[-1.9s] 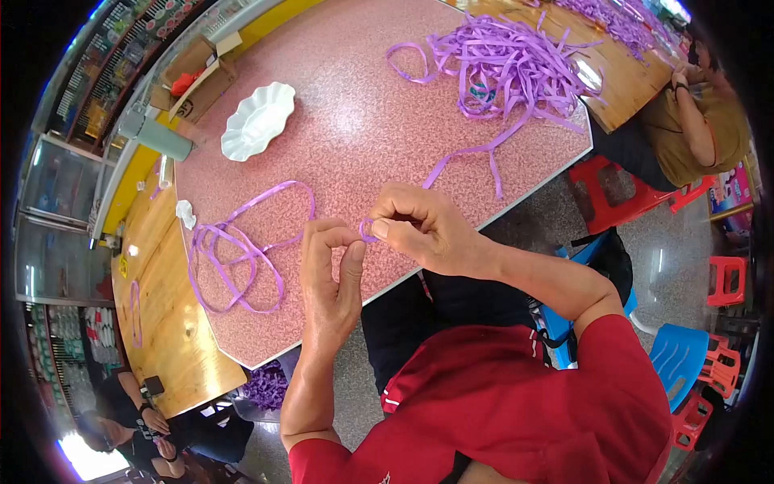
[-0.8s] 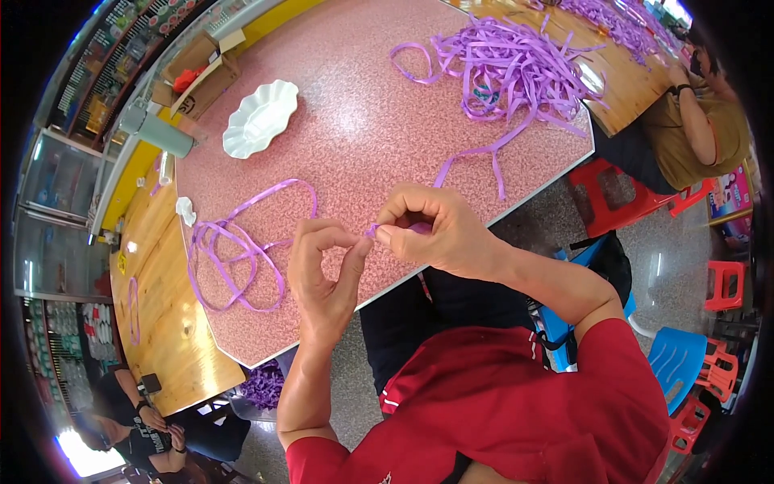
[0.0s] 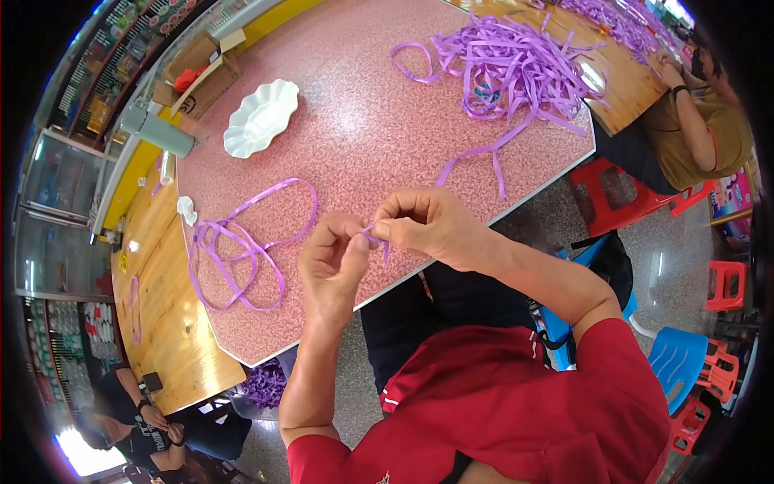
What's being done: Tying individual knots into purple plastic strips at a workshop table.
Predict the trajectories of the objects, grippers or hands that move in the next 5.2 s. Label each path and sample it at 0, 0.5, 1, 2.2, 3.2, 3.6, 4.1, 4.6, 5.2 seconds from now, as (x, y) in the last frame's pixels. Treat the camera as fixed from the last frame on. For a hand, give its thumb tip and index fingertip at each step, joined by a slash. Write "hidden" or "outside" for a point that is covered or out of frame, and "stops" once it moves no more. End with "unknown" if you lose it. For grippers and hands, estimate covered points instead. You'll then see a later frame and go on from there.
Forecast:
purple ribbon strip: (373, 236) (373, 223) (380, 236) (374, 229) (380, 223) (378, 227) (380, 223) (379, 221) (384, 217)
left hand: (366, 237)/(363, 236) (382, 243)/(386, 235) (374, 242)/(367, 236) (367, 230)/(362, 230) (372, 224)/(369, 231) (371, 228)/(371, 230) (375, 229)/(369, 217) (370, 231)/(369, 223) (378, 227)/(375, 212)
right hand: (378, 238)/(380, 242) (382, 223)/(383, 223) (382, 222)/(391, 240) (383, 228)/(390, 229) (384, 225)/(387, 223) (381, 231)/(386, 228) (387, 212)/(388, 230) (387, 219)/(381, 221) (389, 215)/(385, 218)

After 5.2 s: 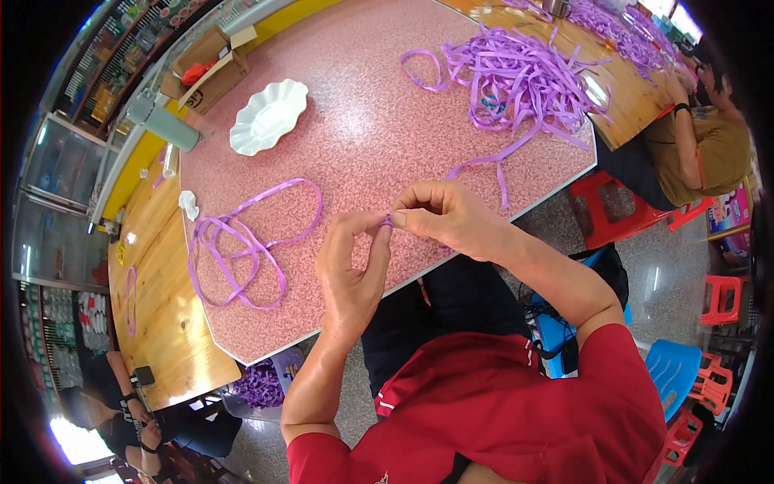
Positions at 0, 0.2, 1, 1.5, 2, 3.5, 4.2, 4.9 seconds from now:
purple ribbon strip: (388, 221) (387, 223) (389, 220) (391, 224) (393, 226) (395, 228) (404, 232) (404, 236)
left hand: (382, 231)/(380, 216) (384, 232)/(381, 216) (378, 231)/(374, 221) (385, 231)/(380, 228) (387, 234)/(383, 229) (391, 240)/(387, 216) (378, 244)/(383, 230) (373, 259)/(371, 248)
right hand: (394, 220)/(389, 222) (395, 221)/(389, 224) (400, 218)/(390, 219) (404, 221)/(400, 220) (400, 227)/(399, 225) (398, 229)/(401, 230) (397, 237)/(403, 235) (391, 244)/(401, 242)

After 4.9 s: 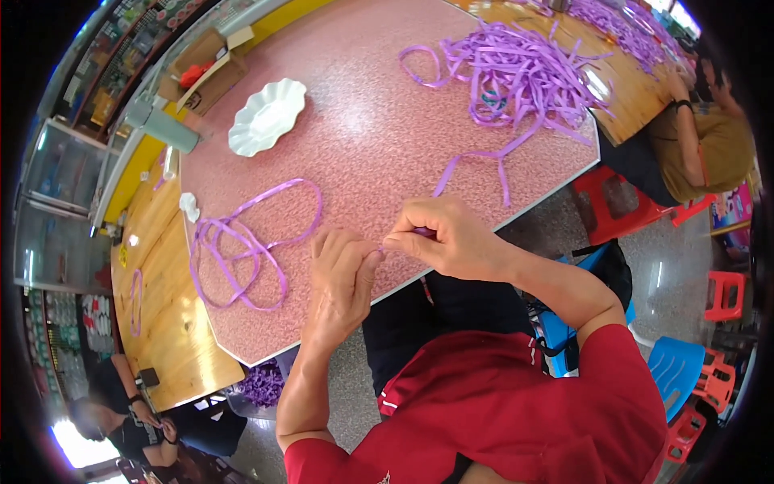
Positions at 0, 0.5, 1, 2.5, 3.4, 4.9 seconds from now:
purple ribbon strip: (405, 236) (426, 219) (430, 216) (390, 225) (382, 225) (417, 199)
bunch of purple ribbon loops: (247, 243) (244, 252) (236, 265) (161, 276) stops
left hand: (374, 259)/(371, 249) (236, 258)/(233, 204) (224, 273)/(222, 265) (274, 254)/(277, 261) (253, 262)/(260, 273) (452, 186)/(487, 165)
right hand: (392, 244)/(402, 242) (402, 228)/(412, 228) (403, 228)/(413, 231) (411, 216)/(405, 200) (414, 227)/(413, 220) (495, 206)/(483, 186)

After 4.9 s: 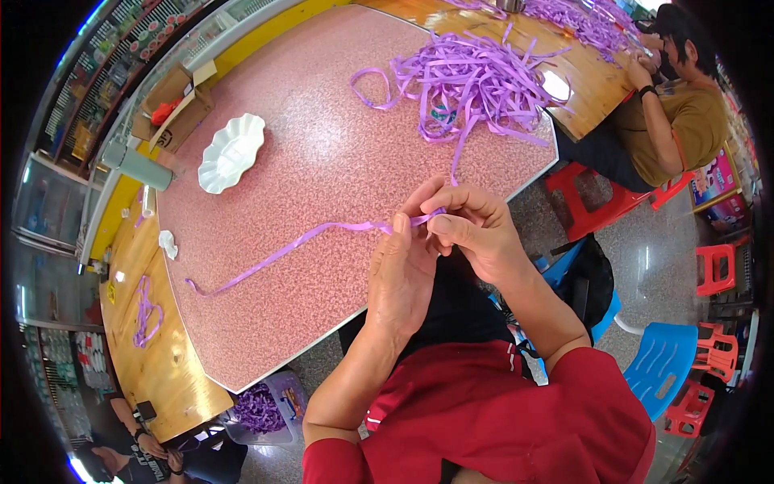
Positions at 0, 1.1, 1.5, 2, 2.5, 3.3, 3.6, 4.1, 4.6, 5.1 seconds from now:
purple ribbon strip: (363, 226) (417, 263) (381, 244) (396, 294) (411, 307) (406, 292) (408, 298) (400, 289) (408, 299) (402, 290)
left hand: (392, 211)/(432, 184) (274, 237)/(290, 222) (372, 254)/(380, 262) (351, 247)/(356, 237) (353, 252)/(371, 255) (375, 262)/(381, 257) (380, 261)/(377, 253) (380, 261)/(375, 257) (383, 266)/(378, 258) (385, 266)/(380, 262)
right hand: (440, 225)/(427, 207) (550, 149)/(540, 133) (373, 259)/(362, 245) (380, 241)/(367, 224) (389, 246)/(371, 232) (394, 253)/(381, 244) (395, 259)/(380, 247) (395, 254)/(381, 246) (398, 251)/(386, 248) (396, 260)/(382, 250)

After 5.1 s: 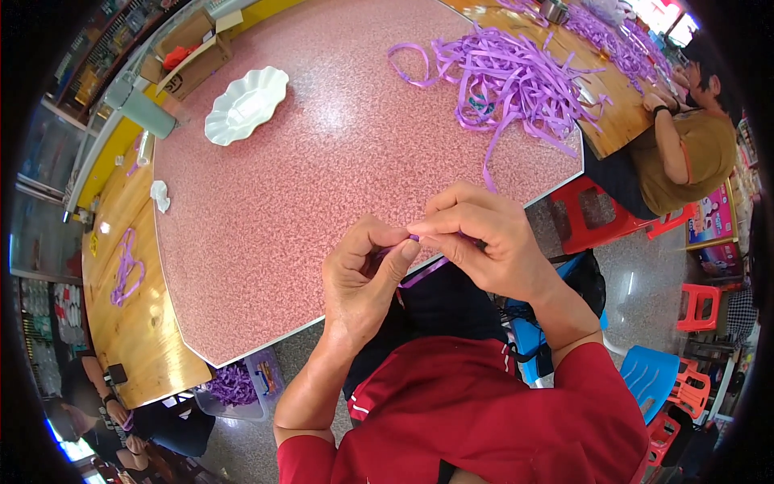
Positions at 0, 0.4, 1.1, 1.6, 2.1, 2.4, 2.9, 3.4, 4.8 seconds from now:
purple ribbon strip: (420, 275) (425, 264) (426, 247) (421, 277) (418, 276) (383, 253) (193, 198) stops
purple ribbon strip: (411, 64) (411, 64) (411, 64) (411, 64) (411, 64) (411, 64) (412, 63) (372, 168) (357, 148)
left hand: (415, 247)/(411, 242) (420, 245)/(415, 239) (417, 257)/(408, 254) (397, 240)/(391, 237) (398, 246)/(393, 234) (342, 240)/(337, 233) (217, 227)/(206, 208) (373, 190)/(372, 142) (319, 162)/(326, 171)
right hand: (429, 242)/(418, 228) (430, 242)/(420, 228) (434, 251)/(423, 237) (410, 236)/(396, 224) (416, 240)/(409, 226) (408, 224)/(401, 213) (420, 87)/(424, 81) (399, 178)/(397, 174) (344, 167)/(335, 157)

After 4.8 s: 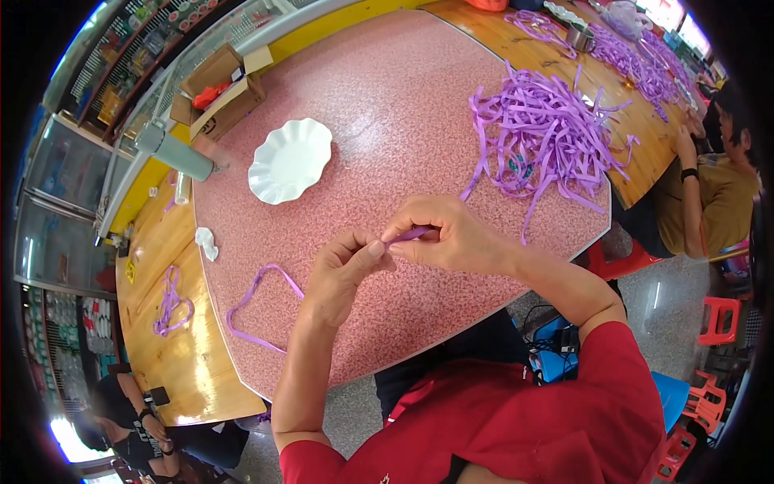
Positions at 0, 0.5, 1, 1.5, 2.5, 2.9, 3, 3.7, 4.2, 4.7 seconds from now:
purple ribbon strip: (411, 235) (418, 231) (428, 236) (432, 244) (432, 200) (445, 199) (445, 198) (392, 267) (395, 265) (407, 268)
left hand: (375, 242)/(380, 248) (367, 237)/(380, 240) (394, 260)/(384, 217) (386, 271)/(388, 259) (276, 276)/(281, 276) (264, 280)/(268, 282) (263, 279)/(268, 281) (367, 272)/(374, 270) (361, 272)/(374, 276) (383, 279)/(378, 265)
right hand: (400, 250)/(391, 241) (406, 245)/(404, 237) (401, 250)/(399, 244) (484, 199)/(473, 196) (610, 105)/(606, 107) (600, 109)/(597, 113) (598, 112)/(596, 116) (394, 280)/(372, 257) (396, 275)/(386, 263) (400, 273)/(394, 264)

